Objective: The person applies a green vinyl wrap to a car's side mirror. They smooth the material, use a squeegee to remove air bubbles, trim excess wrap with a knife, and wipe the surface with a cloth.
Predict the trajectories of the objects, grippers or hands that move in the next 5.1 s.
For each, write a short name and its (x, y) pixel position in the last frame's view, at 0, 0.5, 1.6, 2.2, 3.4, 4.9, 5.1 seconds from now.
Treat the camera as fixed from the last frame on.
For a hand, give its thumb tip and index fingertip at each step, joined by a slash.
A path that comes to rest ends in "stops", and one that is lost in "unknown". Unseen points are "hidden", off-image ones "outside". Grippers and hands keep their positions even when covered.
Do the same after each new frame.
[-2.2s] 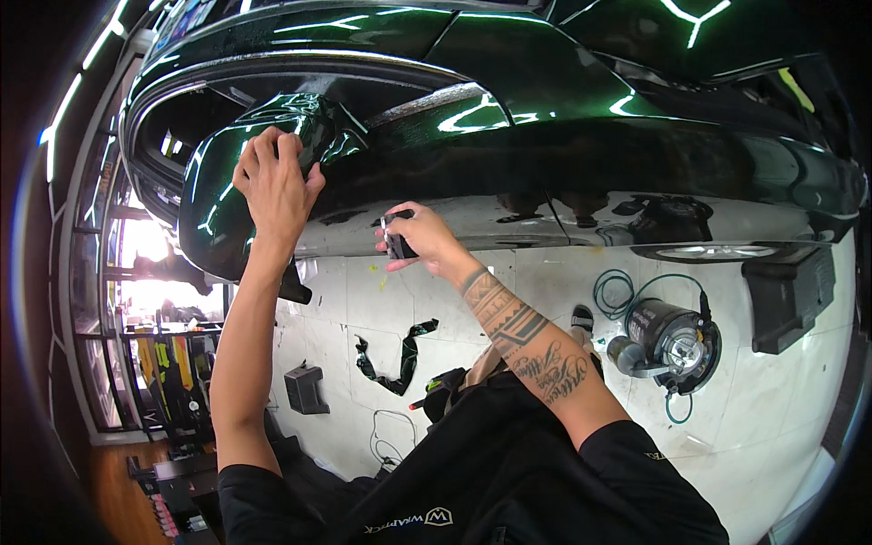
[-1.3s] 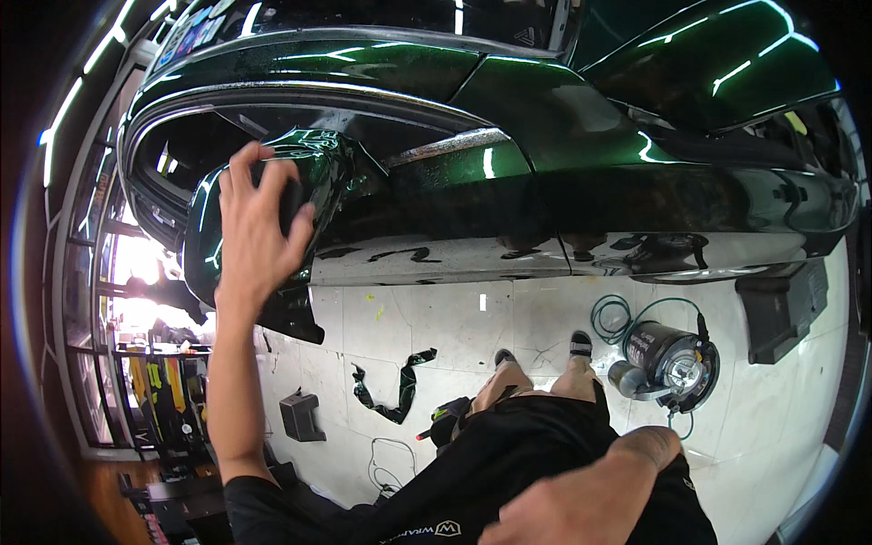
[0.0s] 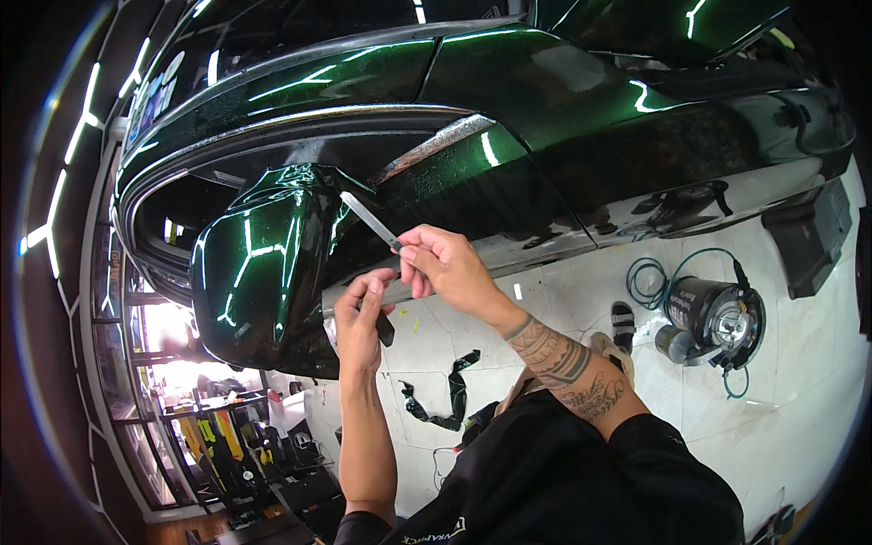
black squeegee: (384, 328) (384, 320) (376, 321) (378, 317) (365, 278) (381, 269) (375, 263)
silver utility knife: (372, 222) (352, 223) hidden (341, 223) (355, 240) (407, 178) (365, 175)
left hand: (375, 280)/(391, 275) (362, 275)/(352, 243) (353, 277)/(345, 244) (352, 271)/(344, 238) (327, 253)/(340, 241) (340, 240)/(352, 237) (336, 237)/(351, 231)
right hand: (402, 250)/(394, 249) (370, 260)/(375, 263) unknown

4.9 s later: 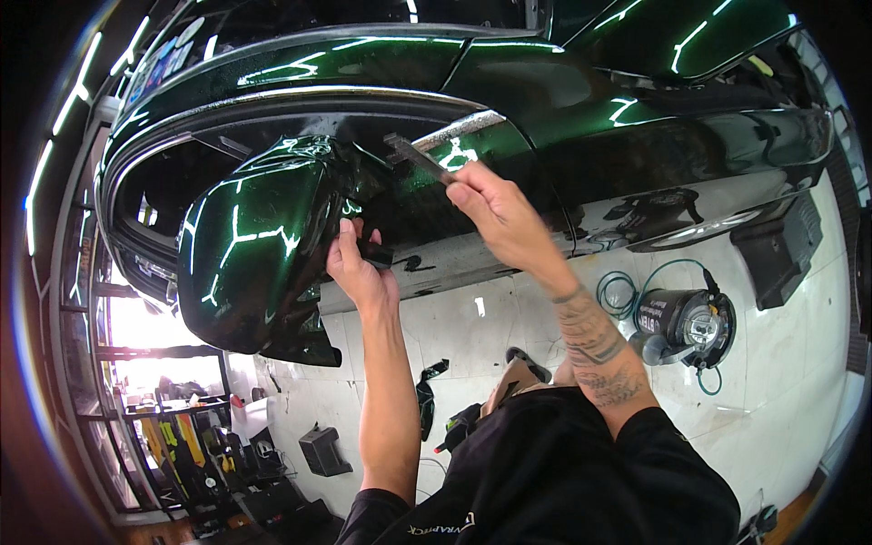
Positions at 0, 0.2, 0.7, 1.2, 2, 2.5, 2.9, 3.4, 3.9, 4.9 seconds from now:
black squeegee: (376, 255) (371, 249) (369, 254) (357, 304) hidden hidden (451, 382) (479, 293) (348, 162) hidden
silver utility knife: (421, 161) (377, 157) (340, 209) (363, 130) (335, 91) (357, 170) hidden hidden hidden hidden
small clear film scrap: hidden hidden hidden hidden (341, 149) (405, 153) (462, 296) (468, 310) stops
left hand: (338, 222)/(349, 222) (335, 220)/(348, 216) (337, 225)/(351, 219) (385, 285)/(387, 264) (311, 191)/(317, 154) (282, 174)/(290, 144) (445, 321)/(464, 323) (428, 259)/(438, 262) (331, 254)/(332, 253) (325, 354)/(325, 328)
right hand: (447, 191)/(452, 201) (397, 195)/(396, 175) (361, 198)/(364, 186) (368, 162)/(379, 161) (362, 101)/(375, 112) (402, 187)/(428, 146) (643, 528)/(613, 526) (471, 329)/(444, 265) (358, 178)/(321, 178) (316, 269)/(293, 250)

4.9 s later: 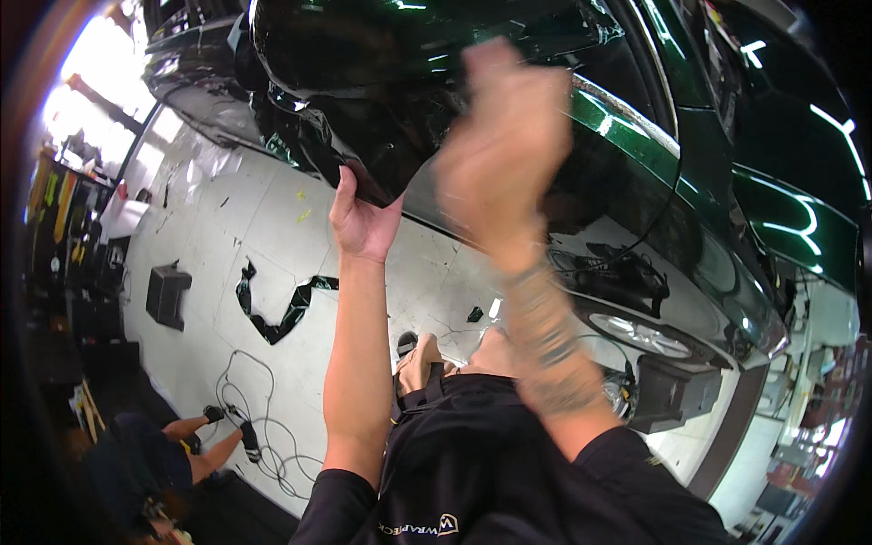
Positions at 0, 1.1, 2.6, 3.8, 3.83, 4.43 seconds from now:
black squeegee: hidden hidden (551, 100) outside outside hidden
left hand: (324, 180)/(349, 153) (282, 224)/(340, 197) (256, 351)/(266, 344) (280, 316)/(287, 313) (282, 313)/(288, 310) (308, 288)/(315, 283)
right hand: (492, 86)/(499, 49) (392, 107)/(395, 86) (562, 103)/(538, 55) outside outside outside

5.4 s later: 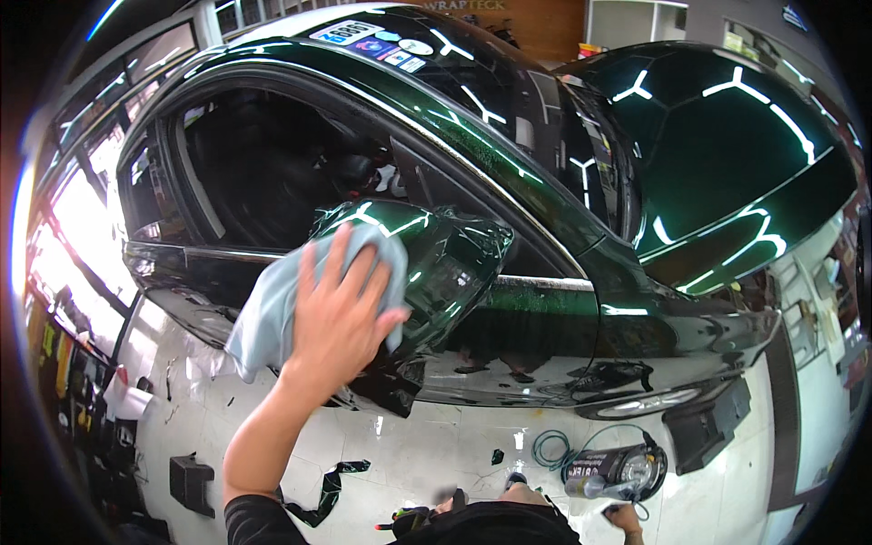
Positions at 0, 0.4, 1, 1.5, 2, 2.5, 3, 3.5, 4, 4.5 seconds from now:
black squeegee: hidden (622, 432) (580, 417) (570, 443) (544, 468) (531, 423) (518, 402) (540, 372) (483, 335) (470, 339)
light blue cloth: (302, 297) (314, 315) (400, 277) (386, 314) (290, 338) (290, 267) (237, 258) (355, 358) (355, 452) (326, 456)
left hand: (396, 307)/(378, 261) (395, 287)/(371, 243) (482, 241)/(462, 204) (464, 276)/(448, 235) (315, 339)/(297, 305) (296, 230)/(290, 222) (200, 248)/(211, 237) (419, 368)/(432, 336) (357, 450)/(382, 441) (310, 445)/(321, 436)
right hand: (603, 511)/(608, 509) (617, 435)/(613, 427) (585, 427)/(578, 418) (569, 448)/(562, 439) (542, 468)/(539, 460) (536, 422)/(535, 405) (515, 405)/(519, 384) (539, 374)/(535, 350) (462, 333)/(464, 309) (346, 429)/(331, 416)

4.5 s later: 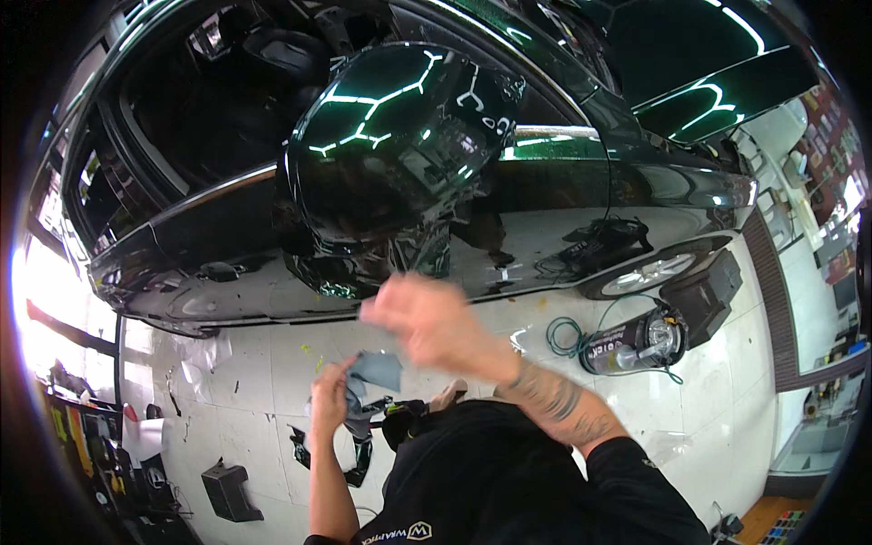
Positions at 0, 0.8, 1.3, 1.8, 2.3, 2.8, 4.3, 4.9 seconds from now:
black squeegee: (526, 158) (505, 171) (462, 52) (442, 74) (437, 77) (423, 79) (403, 63) (409, 52)
light blue cloth: (365, 381) (273, 282) (380, 189) (383, 205) (387, 218) (384, 201) (380, 195) (377, 194)
left hand: (343, 377)/(352, 361) (247, 318)/(236, 281) (374, 224)/(375, 193) (387, 237)/(387, 211) (403, 246)/(403, 219) (397, 231)/(400, 201) (402, 225)/(388, 188) (390, 228)/(372, 189)
right hand: (398, 316)/(378, 302) (512, 190)/(485, 151) (475, 61)/(453, 43) (448, 73)/(431, 58) (449, 78)/(413, 61) (433, 73)/(399, 61) (420, 59)/(403, 56) (422, 52)/(396, 49)

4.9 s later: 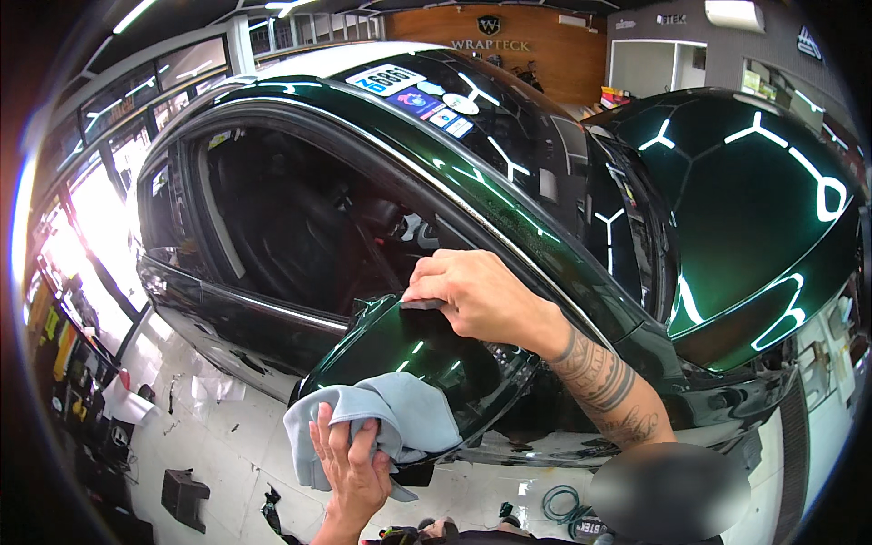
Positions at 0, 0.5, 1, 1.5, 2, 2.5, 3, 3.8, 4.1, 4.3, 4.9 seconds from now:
black squeegee: (424, 304) (424, 307) (412, 311) (418, 283) (422, 264) (601, 316) (635, 399) (536, 434) (546, 438) (496, 476) (526, 499)
light blue cloth: (371, 425) (366, 425) (362, 423) (368, 417) (369, 420) (435, 358) (395, 425) (302, 368) (214, 306) (272, 268) hidden
left hand: (375, 453)/(365, 425) (376, 456)/(359, 429) (371, 454)/(352, 424) (374, 451)/(356, 419) (377, 452)/(352, 421) (513, 367)/(515, 318) (413, 447)/(386, 414) (272, 308)/(269, 278) (182, 260)/(180, 234) (262, 237)/(258, 211) (192, 380)/(201, 361)
right hand: (437, 304)/(410, 300) (436, 310)/(418, 309) (425, 308)/(411, 309) (424, 293)/(405, 290) (442, 275)/(418, 267) (583, 319)/(590, 299) (623, 402)/(624, 387) (526, 439)/(523, 425) (531, 441)/(531, 424) (489, 473)/(487, 457) (527, 495)/(527, 475)

